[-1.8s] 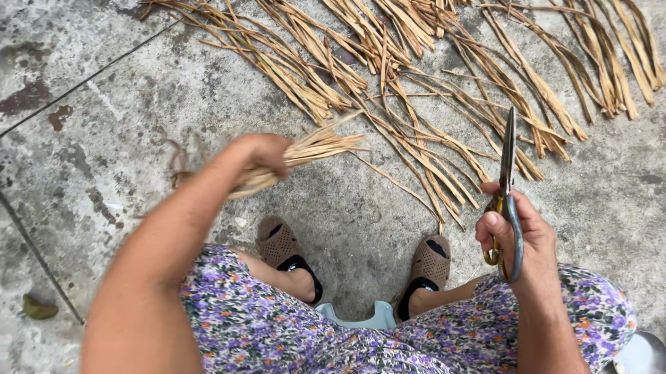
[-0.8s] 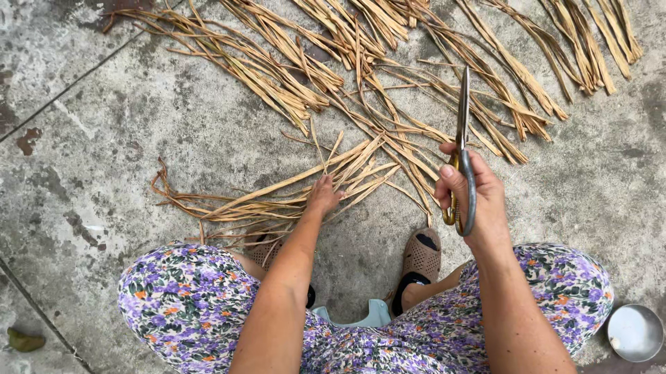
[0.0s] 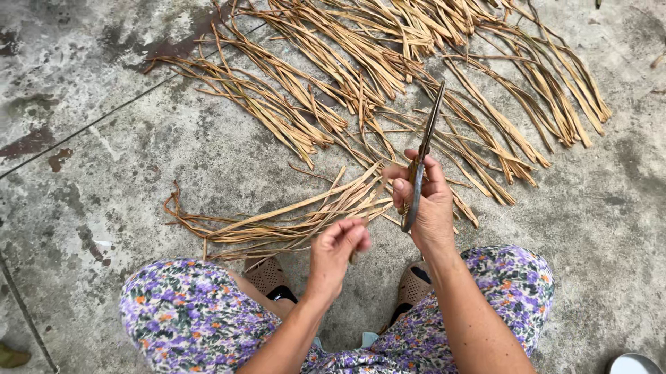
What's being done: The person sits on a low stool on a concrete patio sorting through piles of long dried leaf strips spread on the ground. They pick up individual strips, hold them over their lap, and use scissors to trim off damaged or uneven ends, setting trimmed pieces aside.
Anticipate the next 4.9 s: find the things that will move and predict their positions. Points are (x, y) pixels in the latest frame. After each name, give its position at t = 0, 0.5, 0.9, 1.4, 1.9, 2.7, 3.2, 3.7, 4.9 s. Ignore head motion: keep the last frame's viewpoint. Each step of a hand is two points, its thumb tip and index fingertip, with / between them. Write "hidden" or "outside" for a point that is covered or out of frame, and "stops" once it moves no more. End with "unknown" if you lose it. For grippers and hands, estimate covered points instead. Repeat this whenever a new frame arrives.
large metal scissors: (420, 161) (372, 190) (391, 201) (379, 206) (396, 198) (314, 243) (324, 274) (392, 205) (371, 181)
thin dried leaf strip: (352, 252) (344, 228) (325, 213) (323, 199) (302, 183) (214, 206) (304, 225) (283, 230) (332, 218)
left hand: (359, 232)/(364, 223) (353, 208)/(350, 197) (336, 199)/(340, 194) (334, 203)/(334, 197) (319, 190)/(326, 183) (120, 161)/(135, 150) (328, 203)/(343, 203) (309, 196)/(318, 193) (351, 227)/(347, 170)
right hand: (395, 181)/(409, 153) (350, 219)/(359, 187) (377, 238)/(380, 192) (373, 250)/(375, 205) (373, 227)/(379, 198) (311, 260)/(308, 246) (334, 270)/(323, 252) (365, 229)/(376, 196) (351, 208)/(358, 188)

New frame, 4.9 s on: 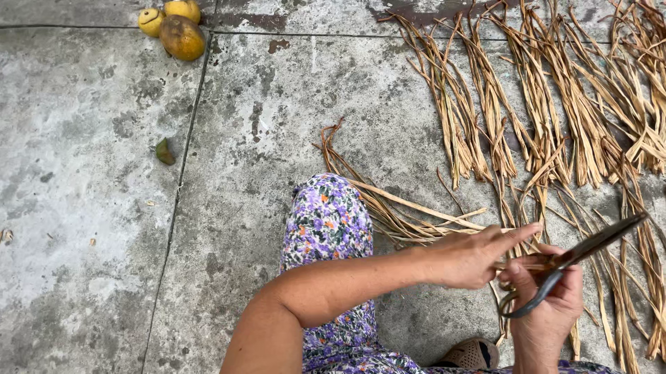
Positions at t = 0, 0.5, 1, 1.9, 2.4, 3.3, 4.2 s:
large metal scissors: (564, 261) (639, 292) (618, 299) (602, 338) (618, 291) (505, 266) (505, 260)
thin dried leaf strip: (515, 266) (383, 140) (330, 119) (333, 140) stops
wide dried leaf strip: hidden hidden hidden (426, 231) (509, 260) (483, 261) (484, 268)
left hand: (493, 279)/(537, 231) (401, 146)/(403, 149) (359, 141)/(356, 121) (409, 227)/(396, 229) (486, 286)/(492, 291) (495, 242)/(511, 230) (496, 238)/(495, 236)
right hand: (518, 266)/(542, 255) (595, 278)/(614, 278) (573, 293)/(593, 286) (560, 331)/(581, 320) (584, 282)/(600, 275) (468, 277)/(489, 260) (469, 281)/(511, 249)

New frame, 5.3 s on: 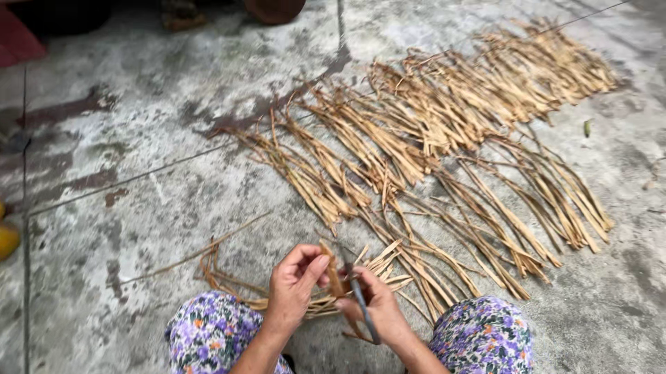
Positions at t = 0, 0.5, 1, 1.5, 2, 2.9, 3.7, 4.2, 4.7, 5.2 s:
large metal scissors: (354, 286) (413, 246) (361, 278) (369, 253) (379, 258) (401, 249) (411, 259) (417, 264) (408, 275) (407, 278)
wide dried leaf strip: (336, 283) (380, 270) (296, 238) (279, 245) (309, 255) (299, 246) (272, 243) (270, 238) (259, 228) (234, 212)
left hand: (324, 258)/(326, 257) (371, 319)/(371, 310) (308, 242)/(323, 245) (302, 249)/(301, 228) (338, 256)/(348, 253) (329, 251)/(333, 240) (331, 248)/(335, 237) (268, 188)/(265, 180) (300, 291)/(314, 272) (284, 238)/(288, 236)
right hand: (336, 305)/(339, 276) (385, 256)/(390, 239) (345, 292)/(347, 270) (358, 277)/(368, 256) (368, 276)/(379, 250) (390, 270)/(406, 247) (395, 275)/(406, 250) (399, 282)/(406, 259) (397, 295)/(401, 274) (395, 299)/(401, 276)

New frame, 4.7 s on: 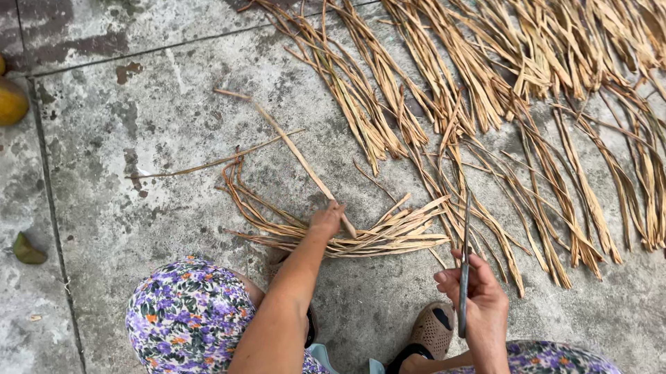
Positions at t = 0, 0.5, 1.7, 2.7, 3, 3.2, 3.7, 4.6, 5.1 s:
large metal scissors: (464, 260) (462, 262) (469, 286) (471, 274) (484, 273) (478, 269) (512, 278) (406, 268) (400, 263)
wide dried leaf strip: (291, 145) (265, 122) (198, 77) stops
curved dried leaf strip: hidden hidden hidden hidden (406, 225) (412, 224) (477, 265) (414, 246) (385, 233)
left hand: (326, 224)/(344, 206) (319, 165)/(324, 164) (382, 242)/(378, 237) (369, 247)/(365, 246) (386, 247)/(383, 238) (410, 231)/(409, 233) (421, 294)/(424, 286) (431, 218)/(448, 200) (381, 189)/(400, 179)
right hand: (444, 278)/(455, 254) (440, 281)/(454, 256) (446, 295)/(468, 274) (447, 289)/(471, 264) (458, 285)/(481, 264) (454, 283)/(476, 262) (482, 284)/(497, 268) (389, 296)/(396, 267) (384, 281)/(388, 246)

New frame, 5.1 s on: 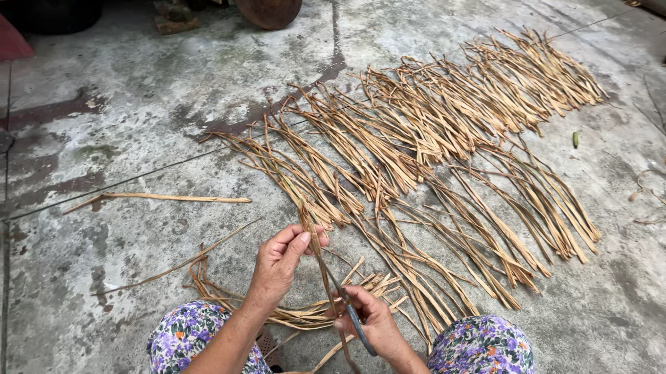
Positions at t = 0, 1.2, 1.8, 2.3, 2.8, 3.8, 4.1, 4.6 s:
large metal scissors: (348, 304) (386, 289) (382, 284) (339, 290) (334, 317) (371, 275) (381, 273) (383, 273)
curved dried leaf strip: (324, 275) (343, 258) (334, 262) (315, 252) (306, 332) (304, 307) (273, 294) (119, 194)
left hand: (306, 235)/(320, 227) (346, 261)/(347, 250) (345, 269)/(343, 254) (295, 224)/(303, 221) (308, 245)/(315, 246) (327, 282)/(334, 274) (297, 261)/(299, 260) (126, 177)/(107, 154)
right hand: (336, 323)/(335, 293) (369, 313)/(378, 267) (370, 315)/(373, 280) (330, 313)/(335, 281) (345, 319)/(341, 296) (359, 301)/(366, 269) (368, 292)/(371, 270) (371, 289)/(374, 268)

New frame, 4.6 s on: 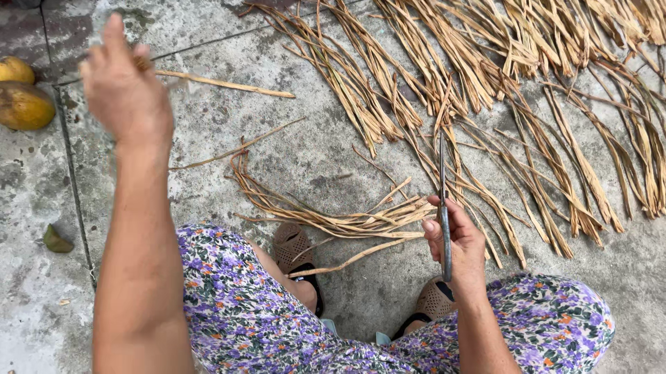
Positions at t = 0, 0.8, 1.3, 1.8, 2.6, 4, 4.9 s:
large metal scissors: (443, 205) (497, 232) (508, 245) (541, 236) (493, 237) (497, 234) (421, 234)
curved dried leaf strip: (140, 64) (202, 120) stops
brownish dried leaf strip: hidden hidden (365, 242) (439, 232) (428, 268) (430, 278) (397, 252)
left hand: (144, 41)/(115, 4) (383, 250)/(387, 245) (379, 253)/(376, 246) (436, 239)/(447, 250) (440, 252)/(444, 241) (439, 259)/(442, 249) (400, 216)/(399, 209)
right hand: (425, 220)/(432, 197) (475, 241)/(482, 225) (489, 251)/(495, 236) (501, 241)/(523, 225) (452, 250)/(481, 218) (452, 245)/(486, 218) (394, 267)/(432, 223)

